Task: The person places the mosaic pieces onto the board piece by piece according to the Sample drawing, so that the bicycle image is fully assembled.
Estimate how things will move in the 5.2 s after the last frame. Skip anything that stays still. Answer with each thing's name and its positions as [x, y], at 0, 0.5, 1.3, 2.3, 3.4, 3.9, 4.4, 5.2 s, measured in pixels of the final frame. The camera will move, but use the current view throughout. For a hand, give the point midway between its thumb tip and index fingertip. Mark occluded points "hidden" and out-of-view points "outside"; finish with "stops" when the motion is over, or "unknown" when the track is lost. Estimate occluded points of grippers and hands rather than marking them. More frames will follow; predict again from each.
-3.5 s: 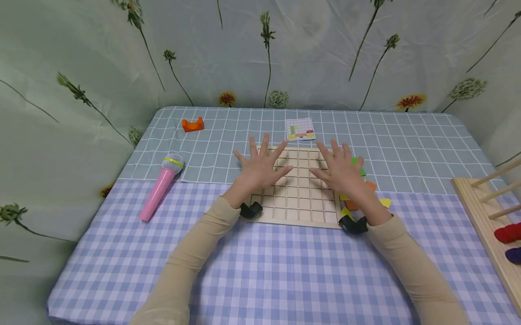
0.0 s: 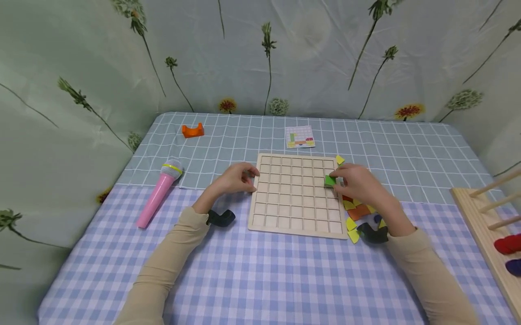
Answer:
green square mosaic piece: [330, 181] [306, 181] [280, 178] stops
green square mosaic piece: [355, 169] [355, 169] [355, 169] [355, 169] [355, 169] [355, 169] [356, 171] [342, 178]
right hand: [331, 182] [307, 179] [280, 178] [278, 177] [349, 169] [358, 167] [354, 172] [341, 178]

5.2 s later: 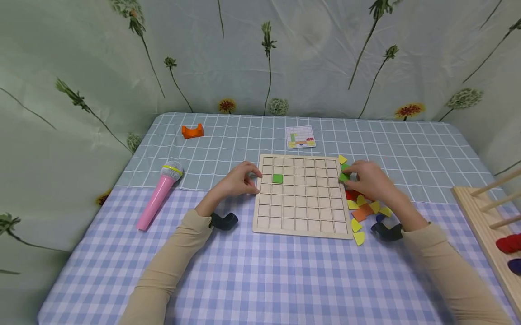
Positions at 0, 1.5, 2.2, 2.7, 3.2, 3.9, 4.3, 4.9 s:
green square mosaic piece: [344, 178] [280, 188] stops
green square mosaic piece: [345, 167] [345, 167] [345, 167] [345, 167] [345, 167] [346, 167] [345, 169] [329, 180]
right hand: [342, 179] [277, 188] [276, 188] [298, 178] [326, 170] [346, 167] [346, 172] [329, 181]

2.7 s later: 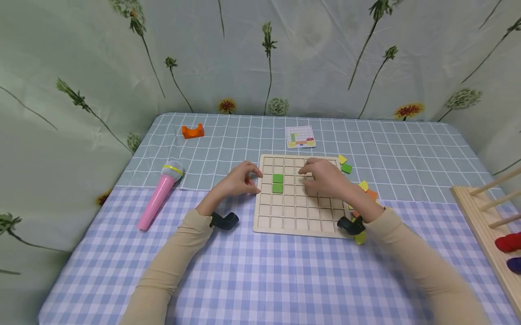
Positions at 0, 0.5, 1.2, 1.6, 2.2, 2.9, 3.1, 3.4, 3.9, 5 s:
green square mosaic piece: [346, 169] [346, 168] [346, 167] [346, 169] [329, 180] [294, 193] [288, 195] [281, 197] [279, 199] [276, 198]
right hand: [299, 178] [327, 170] [347, 167] [347, 172] [329, 181] [294, 194] [287, 197] [281, 199] [277, 200] [306, 180]

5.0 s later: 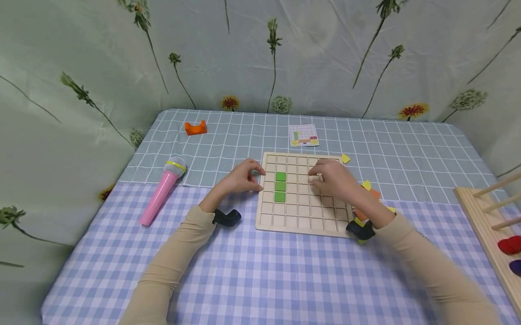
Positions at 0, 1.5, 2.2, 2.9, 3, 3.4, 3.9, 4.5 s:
yellow mosaic piece: [346, 159] [346, 161] [348, 161] [324, 169] [320, 170] [309, 173] [295, 175] [290, 176]
right hand: [309, 179] [345, 161] [347, 163] [321, 171] [318, 172] [306, 175] [292, 176] [286, 177]

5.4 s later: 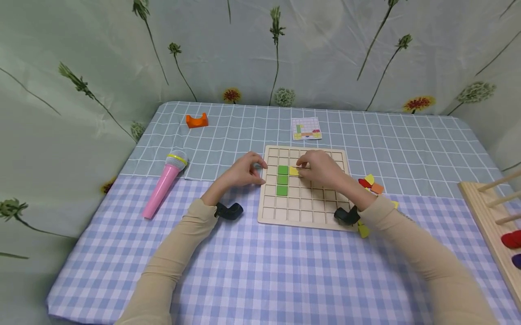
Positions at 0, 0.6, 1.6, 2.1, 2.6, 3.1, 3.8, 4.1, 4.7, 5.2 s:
yellow mosaic piece: [370, 180] hidden [369, 178] [366, 174] [362, 171] [341, 178] [306, 191] [292, 194] [272, 201] [270, 202]
right hand: [296, 169] [332, 171] [370, 180] [363, 176] [358, 174] [337, 180] [301, 193] [287, 198] [268, 205] [265, 205]

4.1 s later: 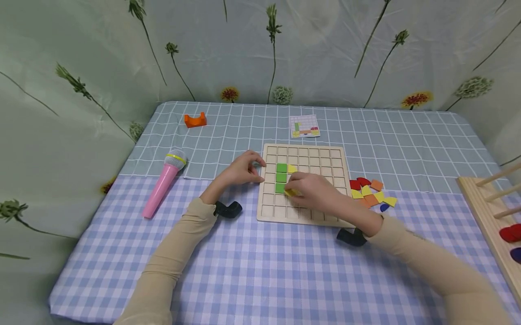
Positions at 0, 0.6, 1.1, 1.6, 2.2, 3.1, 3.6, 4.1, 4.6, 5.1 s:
yellow mosaic piece: [291, 192] [271, 199] stops
right hand: [286, 196] [267, 203] [264, 203] [262, 204] [270, 203] [335, 196] [353, 196] stops

